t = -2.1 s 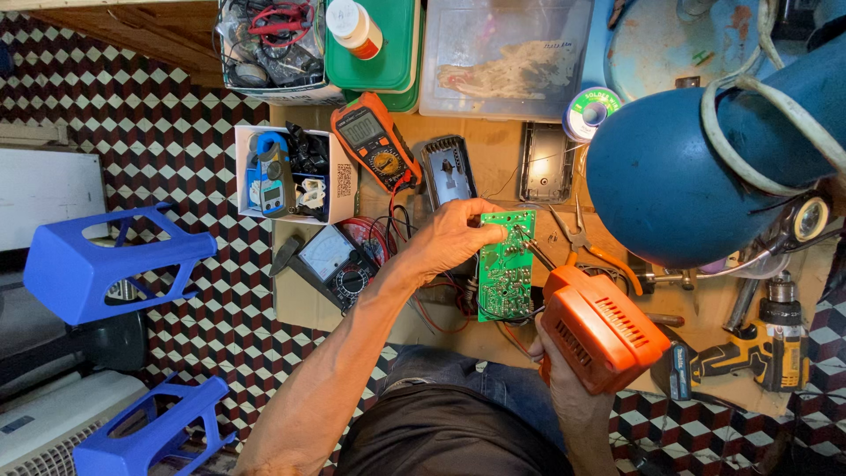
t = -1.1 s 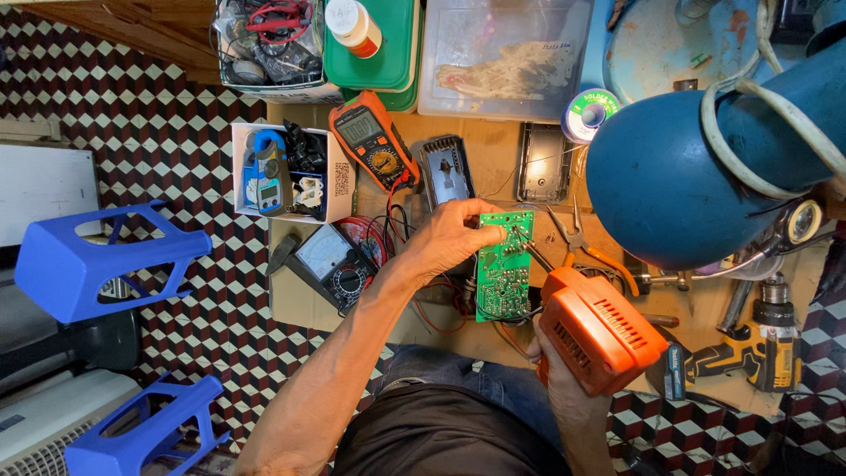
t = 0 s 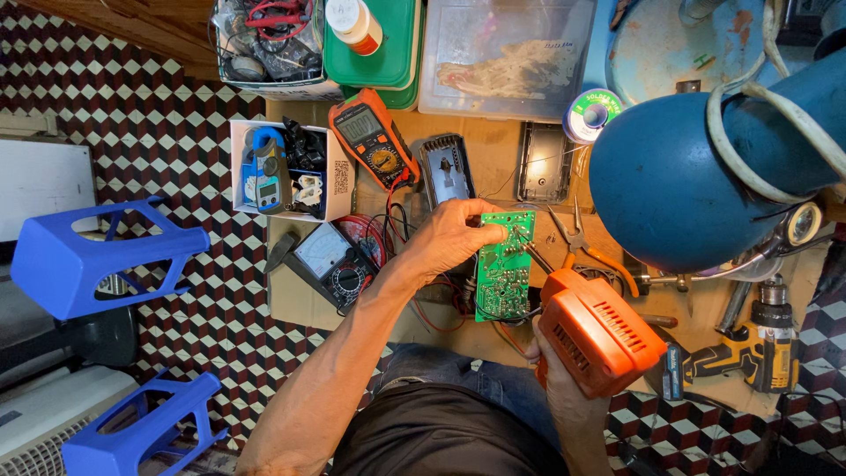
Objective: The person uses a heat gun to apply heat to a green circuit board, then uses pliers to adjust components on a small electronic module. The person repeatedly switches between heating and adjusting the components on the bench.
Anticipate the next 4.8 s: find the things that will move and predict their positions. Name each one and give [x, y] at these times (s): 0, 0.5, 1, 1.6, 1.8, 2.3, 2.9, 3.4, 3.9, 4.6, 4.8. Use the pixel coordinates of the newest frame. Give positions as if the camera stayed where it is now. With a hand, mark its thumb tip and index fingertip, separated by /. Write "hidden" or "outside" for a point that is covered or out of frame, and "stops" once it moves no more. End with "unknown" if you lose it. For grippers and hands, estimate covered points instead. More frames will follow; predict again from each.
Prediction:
green circuit board: [504, 266] [505, 266] [504, 267] [505, 267] [504, 267] [505, 267] [506, 266] [520, 269] stops
orange soldering heat gun: hidden hidden [599, 334] [599, 331] [600, 332] [612, 343] [608, 330] [620, 330] stops
left hand: [501, 234]/[505, 223] [502, 234]/[505, 222] [502, 234]/[506, 223] [502, 234]/[506, 224] [502, 234]/[505, 223] [502, 235]/[505, 220] [505, 235]/[510, 219] [526, 235]/[520, 216] stops

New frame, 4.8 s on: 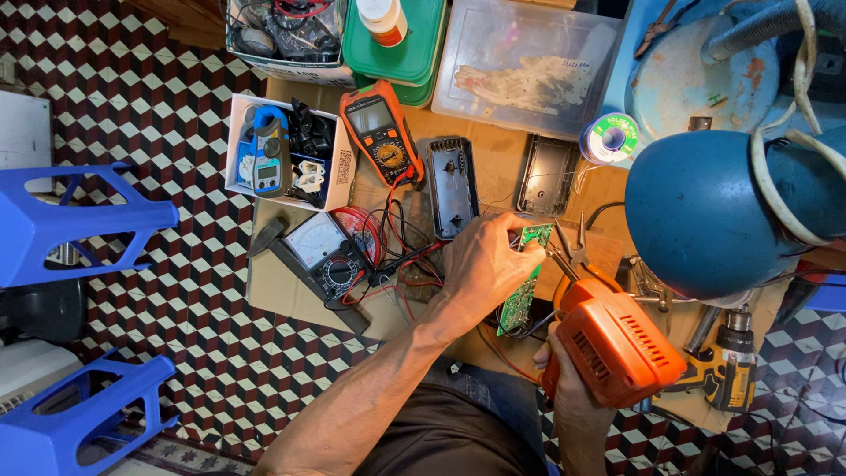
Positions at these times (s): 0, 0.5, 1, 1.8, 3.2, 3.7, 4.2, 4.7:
green circuit board: [524, 279] [524, 279] [523, 279] [522, 280] [502, 271] stops
orange soldering heat gun: [615, 342] [615, 341] [615, 341] [637, 363] [707, 353] [708, 368] stops
left hand: [535, 244]/[529, 225] [537, 246]/[529, 226] [536, 246]/[529, 228] [536, 245]/[528, 227] [506, 240]/[506, 202] [504, 238]/[510, 200] [504, 236]/[509, 195] [508, 232]/[513, 196]
right hand: [552, 333]/[564, 321] [551, 333]/[562, 322] [553, 333]/[564, 321] [571, 343]/[588, 328] [687, 366]/[758, 374] [578, 338]/[610, 322] [504, 298]/[531, 269] [507, 298]/[534, 271]

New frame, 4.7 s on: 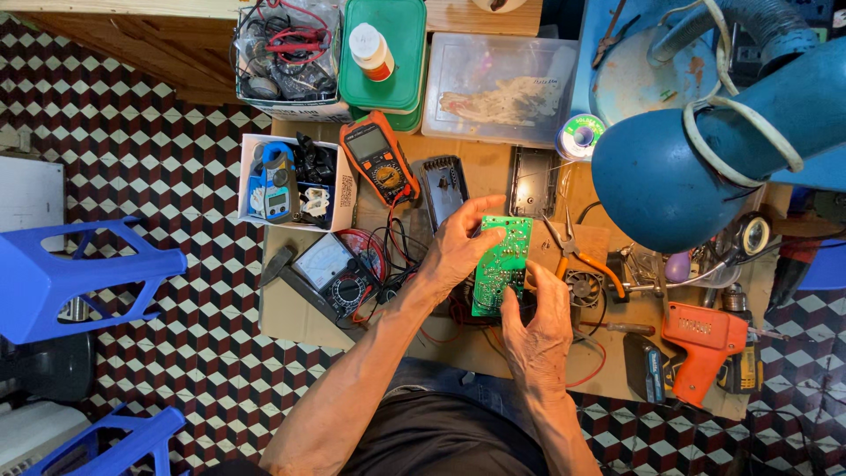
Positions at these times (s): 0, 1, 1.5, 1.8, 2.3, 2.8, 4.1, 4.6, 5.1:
right hand: [508, 291]/[529, 262] [520, 270]/[535, 241] [525, 260]/[532, 234] [527, 259]/[531, 236] [518, 258]/[518, 235] [520, 258]/[525, 231] [522, 242]/[527, 225] [522, 235]/[524, 225] [526, 235]/[527, 221]

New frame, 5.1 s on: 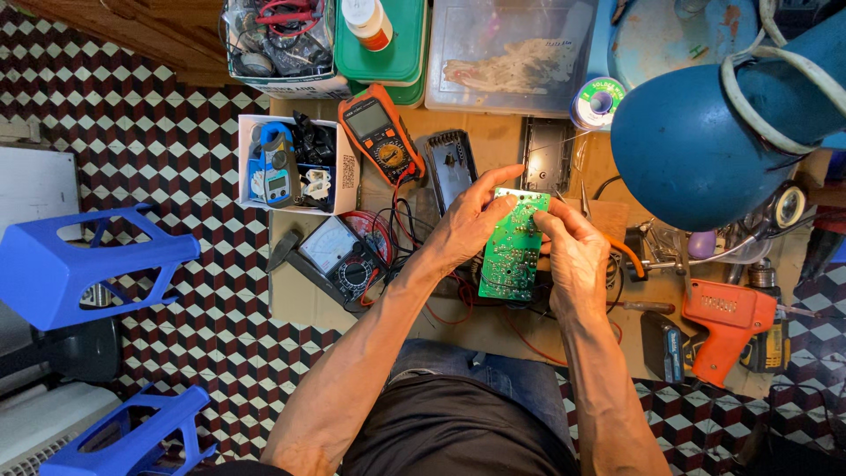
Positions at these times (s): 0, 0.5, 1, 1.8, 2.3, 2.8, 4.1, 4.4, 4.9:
orange soldering heat gun: [727, 312] [727, 312] [727, 312] [727, 312] [727, 312] [727, 312] [726, 311] [750, 313] outside
bent whitish wire: hidden hidden hidden hidden hidden [420, 305] [368, 344] [380, 278] [420, 229]
left hand: [517, 198]/[525, 165] [517, 199]/[525, 167] [518, 201]/[527, 170] [501, 210]/[496, 187] [416, 213]/[419, 223] [428, 315]/[424, 317] [375, 345]/[386, 354] [382, 295]/[396, 276] [443, 261]/[450, 236]
right hand: [538, 212]/[539, 198] [537, 208]/[538, 195] [537, 211]/[536, 197] [596, 301]/[597, 290] [577, 333]/[593, 329] [603, 330]/[615, 323] [696, 326]/[774, 333] [724, 324]/[812, 321] [810, 286]/[832, 277]

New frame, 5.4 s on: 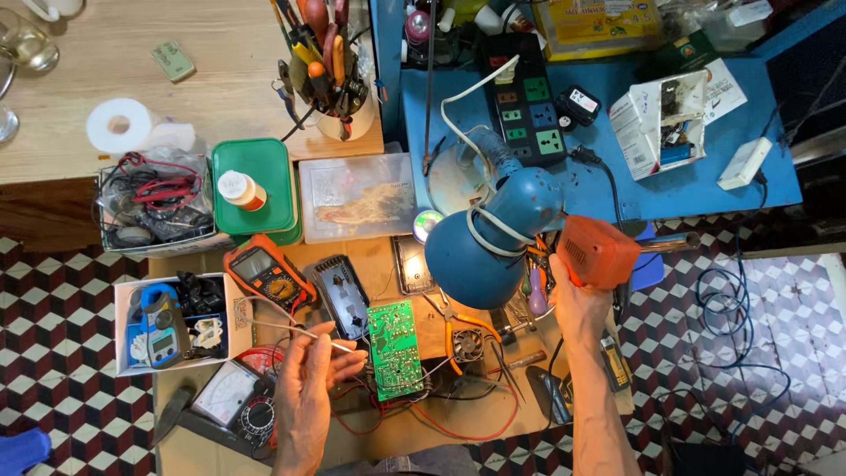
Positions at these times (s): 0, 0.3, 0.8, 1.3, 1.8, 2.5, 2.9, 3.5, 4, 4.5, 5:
orange soldering heat gun: [596, 253] [596, 252] [506, 403] [476, 377] [474, 376] [467, 368] stops
bent whitish wire: [288, 328] [301, 303] [358, 272] [364, 277] [370, 272] [372, 272] [371, 271] [370, 271] [370, 271] [377, 274] [398, 276]
left hand: [320, 341]/[334, 329] [339, 317]/[345, 304] [385, 298]/[382, 288] [386, 299]/[388, 290] [389, 297]/[391, 289] [389, 297]/[391, 288] [389, 297]/[391, 289] [390, 297]/[391, 289] [390, 297]/[391, 290] [391, 298]/[393, 289] [401, 303]/[397, 293]
right hand: [557, 259]/[566, 256] [552, 254]/[571, 243] [457, 402]/[477, 381] [430, 389]/[438, 383] [429, 389]/[432, 380] [427, 383]/[446, 361] [425, 382]/[438, 361] [424, 383]/[440, 361] [426, 381]/[436, 363] [426, 381]/[437, 363] [426, 383]/[444, 359]

